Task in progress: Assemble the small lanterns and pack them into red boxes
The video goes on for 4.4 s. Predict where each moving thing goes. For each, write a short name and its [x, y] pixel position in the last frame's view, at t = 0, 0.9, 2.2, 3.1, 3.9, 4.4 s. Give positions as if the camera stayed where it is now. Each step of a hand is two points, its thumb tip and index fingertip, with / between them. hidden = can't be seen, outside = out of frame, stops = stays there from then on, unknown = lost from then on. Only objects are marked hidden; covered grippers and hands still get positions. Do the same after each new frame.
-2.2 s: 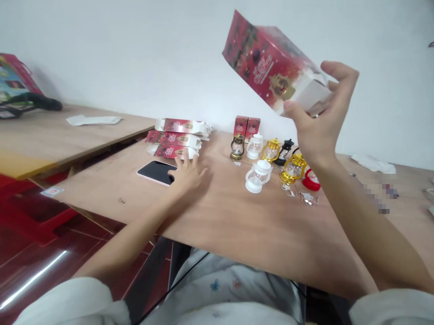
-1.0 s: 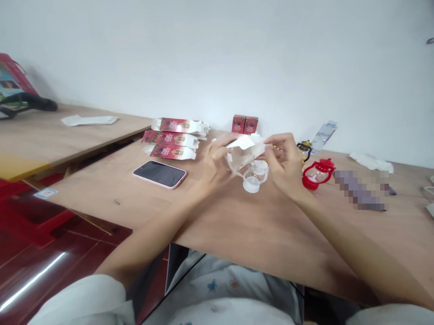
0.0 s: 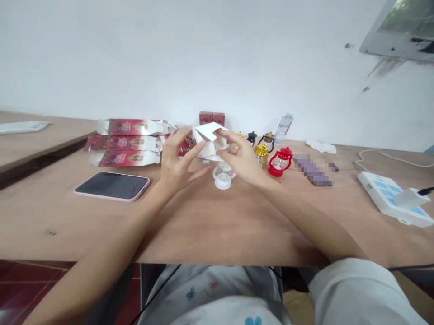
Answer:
red Christmas box: [200, 144] [199, 153] [200, 167] [202, 165] [198, 167] [197, 167]
left hand: [209, 163]/[205, 142] [209, 167]/[204, 150] [218, 178]/[216, 151] [209, 171]/[208, 152] [214, 174]/[206, 156] [217, 176]/[207, 154]
right hand: [220, 151]/[211, 132] [215, 146]/[218, 147] [216, 158]/[213, 150] [219, 152]/[215, 150] [209, 166]/[214, 156] [211, 163]/[214, 158]

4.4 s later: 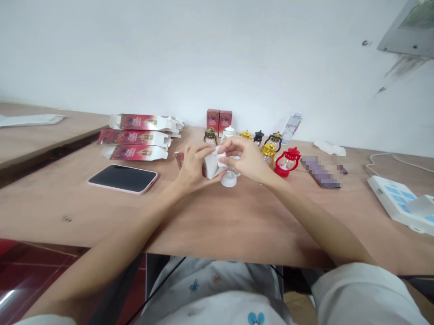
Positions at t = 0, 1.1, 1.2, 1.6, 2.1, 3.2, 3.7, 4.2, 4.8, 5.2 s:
red Christmas box: [205, 163] [207, 162] [210, 160] [211, 160] [211, 161] [202, 143] [203, 151] [223, 171] [231, 172] [227, 173]
white lantern: [230, 177] [230, 177] [230, 177] [230, 177] [230, 177] [230, 177] [232, 171] [231, 143] [236, 148] [226, 148]
left hand: [224, 173]/[215, 150] [225, 173]/[215, 152] [225, 172]/[216, 147] [221, 169]/[214, 147] [222, 169]/[214, 148] [211, 151]/[190, 118] [214, 159]/[188, 134] [227, 177]/[215, 146] [234, 182]/[219, 148] [233, 179]/[219, 144]
right hand: [219, 160]/[222, 155] [222, 158]/[223, 150] [223, 157]/[224, 149] [221, 157]/[222, 148] [218, 157]/[221, 151] [211, 168]/[207, 154] [233, 169]/[225, 159] [246, 129]/[242, 121] [238, 138]/[235, 129] [222, 150]/[218, 142]

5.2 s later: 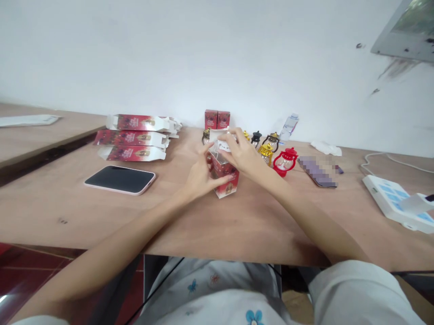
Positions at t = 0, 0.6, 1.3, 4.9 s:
red Christmas box: [224, 173] [229, 176] [228, 176] [237, 120]
left hand: [231, 179]/[216, 144] [232, 182]/[225, 144] [230, 181]/[227, 155] unknown
right hand: [220, 150]/[215, 142] [233, 157]/[229, 164] [226, 157]/[214, 144] unknown

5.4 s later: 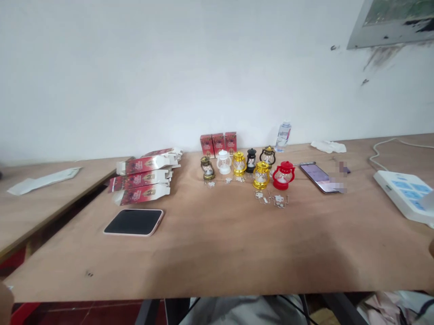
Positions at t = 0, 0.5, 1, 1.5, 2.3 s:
gold lantern: [261, 175] [261, 175] [252, 169] [216, 182] [214, 179]
bunch of small lantern parts: [262, 198] [262, 198] [262, 198] [253, 201] [239, 205]

